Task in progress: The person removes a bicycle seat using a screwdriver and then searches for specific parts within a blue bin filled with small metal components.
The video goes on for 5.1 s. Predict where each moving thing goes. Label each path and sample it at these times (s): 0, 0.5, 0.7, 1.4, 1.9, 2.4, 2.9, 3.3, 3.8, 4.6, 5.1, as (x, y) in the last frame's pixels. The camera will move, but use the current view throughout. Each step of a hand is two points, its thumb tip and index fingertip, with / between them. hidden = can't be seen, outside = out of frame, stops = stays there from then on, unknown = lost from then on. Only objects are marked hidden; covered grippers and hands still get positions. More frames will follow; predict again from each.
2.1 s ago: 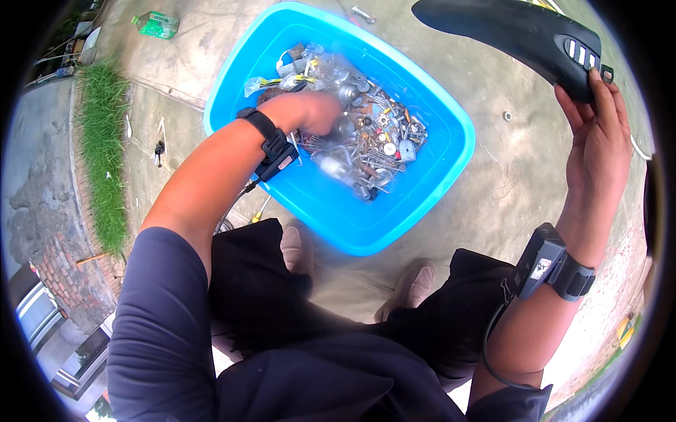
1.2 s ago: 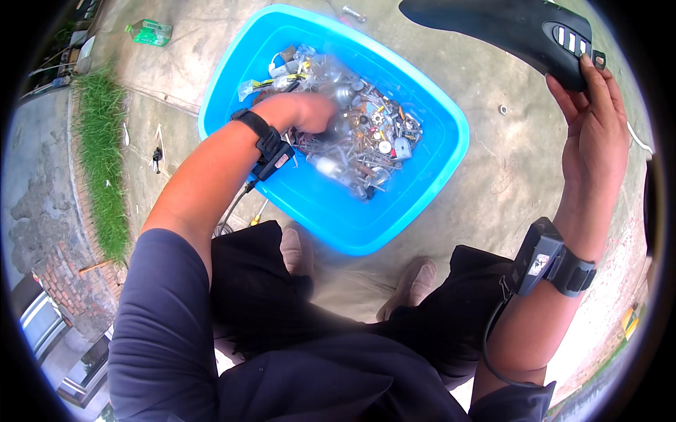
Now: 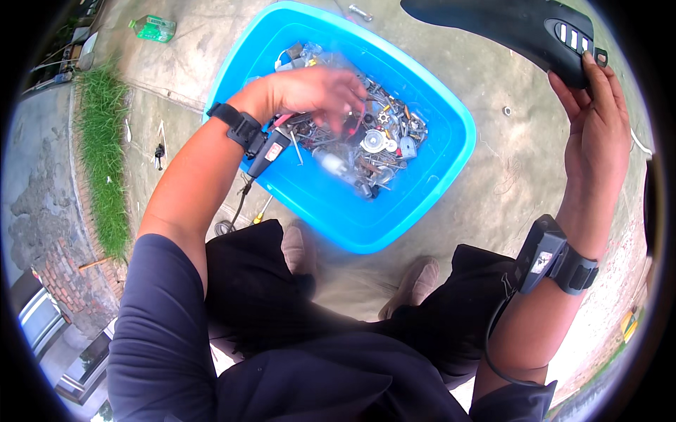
black plastic bicycle mudguard: (509, 22) (502, 20) (496, 18) (496, 19) (496, 16) (497, 15) (507, 24) (513, 28) (521, 30) (528, 35) (513, 24)
small white motor with wires: (334, 164) (339, 159) (351, 156) (355, 169) stops
left hand: (347, 117)/(363, 107) (339, 107)/(361, 100) (343, 112)/(363, 108) (332, 150)/(354, 133) (314, 106)/(322, 105) (319, 114)/(327, 111) (317, 128)/(333, 123) (314, 128)/(329, 123) (323, 124)/(329, 122) (322, 124)/(322, 122) (304, 132)/(309, 132)
right hand: (590, 60)/(581, 52) (582, 53)/(572, 46) (578, 50)/(569, 43) (577, 49)/(569, 42) (578, 49)/(572, 43) (581, 50)/(572, 43) (587, 60)/(579, 51) (593, 66)/(585, 56) (598, 72)/(589, 62) (605, 79)/(596, 68) (597, 64)/(589, 54)

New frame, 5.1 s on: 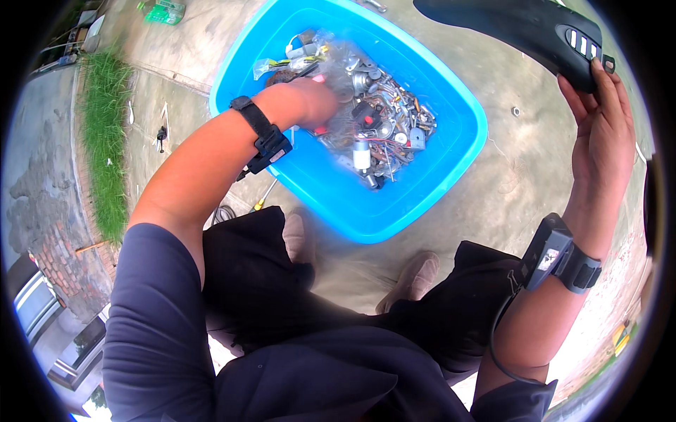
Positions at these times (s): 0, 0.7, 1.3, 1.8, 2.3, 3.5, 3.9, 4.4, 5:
black plastic bicycle mudguard: (519, 25) outside (148, 133) (152, 183) (160, 187) (163, 190) (166, 185) (167, 187) hidden
small white motor with wires: (361, 156) (361, 156) (361, 156) (361, 156) (410, 139) (397, 144) stops
left hand: (312, 118)/(316, 118) (213, 99)/(222, 55) (141, 165)/(128, 109) (141, 209)/(129, 176) (149, 212)/(137, 178) (153, 215)/(141, 175) (155, 213)/(142, 168) (158, 214)/(145, 170) unknown
right hand: (596, 65)/(589, 57) (567, 9)/outside (129, 52)/(142, 56) (370, 156)/(349, 153) (422, 121)/(414, 119) (404, 132)/(399, 133) (380, 149)/(367, 145) (397, 146)/(391, 148) (380, 155)/(368, 159)

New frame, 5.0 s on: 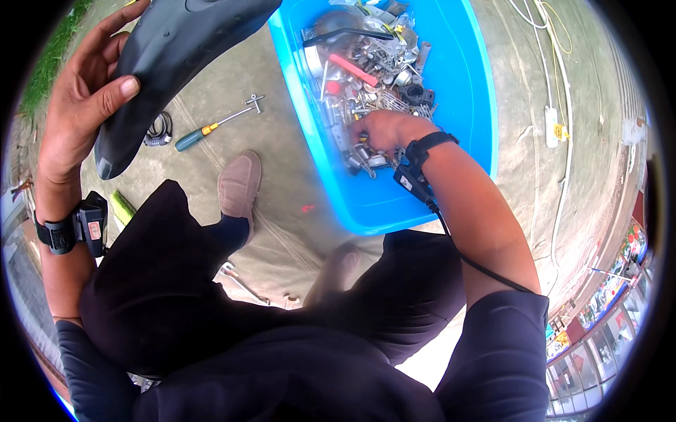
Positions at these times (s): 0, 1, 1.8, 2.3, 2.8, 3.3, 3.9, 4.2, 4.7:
right hand: (372, 144)/(354, 140) (389, 146)/(383, 144) (352, 136)/(345, 129) (425, 121)/(419, 114) (375, 164)/(358, 162) (404, 151)/(391, 153) (392, 155)/(373, 151) (374, 129)/(349, 119) (382, 140)/(363, 135)

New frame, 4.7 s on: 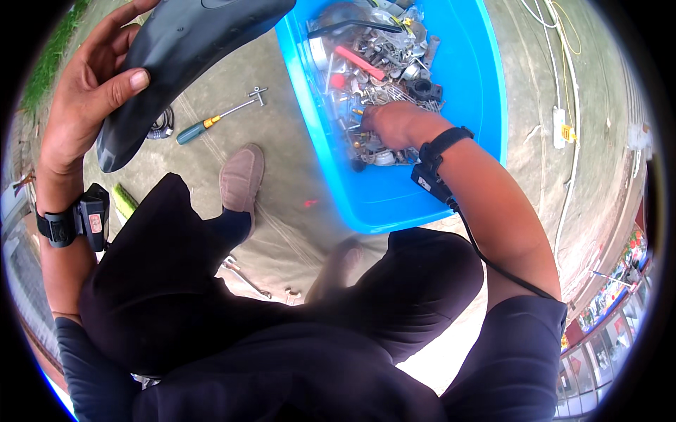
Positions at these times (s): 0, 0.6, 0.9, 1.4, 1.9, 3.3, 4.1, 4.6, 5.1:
black plastic bicycle mudguard: (182, 46) (179, 47) (177, 46) (183, 46) (185, 46) (188, 32) (193, 33) (197, 33) (202, 32)
small white plastic spacer with screw: hidden hidden hidden hidden hidden (429, 108) (463, 113) (439, 100) (445, 100)
right hand: (387, 135)/(367, 129) (372, 140)/(348, 135) (381, 125)/(363, 122) (373, 124)/(354, 116) (362, 110)/(348, 97) (433, 125)/(424, 92) (480, 113)/(449, 97) (454, 107)/(436, 86) (443, 121)/(447, 89)

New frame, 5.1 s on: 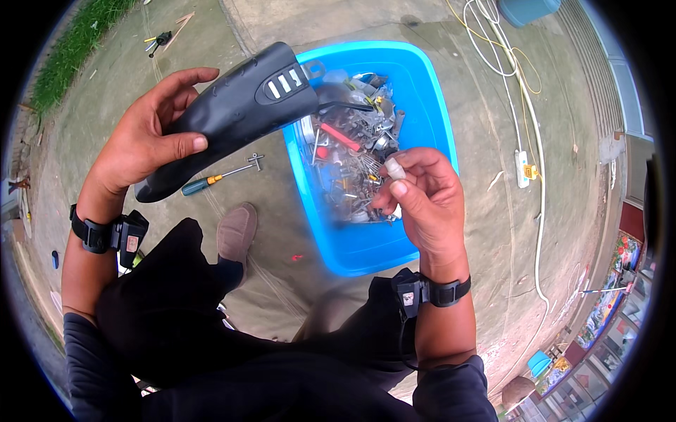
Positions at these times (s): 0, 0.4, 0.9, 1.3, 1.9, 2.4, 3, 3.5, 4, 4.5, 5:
black plastic bicycle mudguard: (232, 112) (235, 114) (233, 114) (232, 115) (313, 105) (325, 135) (326, 134) (330, 135) (330, 140) (325, 146) (323, 143)
small white plastic spacer with screw: (394, 169) (392, 172) (387, 164) (391, 154) (323, 171) (314, 176) (310, 178) (311, 175) (317, 176) stops
right hand: (393, 184)/(396, 161) (383, 186)/(390, 163) (381, 176)/(385, 153) (391, 164)/(393, 146) (331, 177)/(324, 168) (318, 183)/(314, 170) (320, 179)/(308, 172) (320, 187)/(317, 165) (324, 186)/(320, 168) (317, 198)/(322, 177) (321, 194)/(327, 172)

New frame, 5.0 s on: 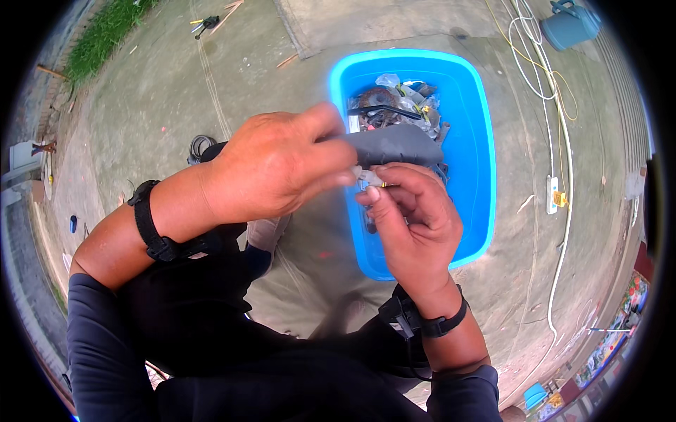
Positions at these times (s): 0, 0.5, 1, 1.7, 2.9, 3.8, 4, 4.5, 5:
black plastic bicycle mudguard: (380, 145) (386, 141) (390, 151) (391, 152) (384, 161) (376, 152) (373, 154) (373, 153) (380, 147)
small white plastic spacer with screw: (370, 178) (377, 177) (369, 180) (364, 181) (362, 182) (341, 184) (338, 183) stops
left hand: (338, 180)/(337, 162) (342, 175)/(343, 155) (346, 185)/(351, 165) (343, 187)/(350, 168) (346, 186)/(341, 177) (335, 192)/(334, 177) (327, 191)/(328, 174) (327, 188)/(324, 173) (329, 184)/(323, 177)
right hand: (372, 195)/(381, 174) (380, 193)/(386, 173) (376, 196)/(381, 178) (367, 193)/(367, 179) (369, 196)/(374, 180) (354, 198)/(359, 181) (352, 195)/(356, 181) stops

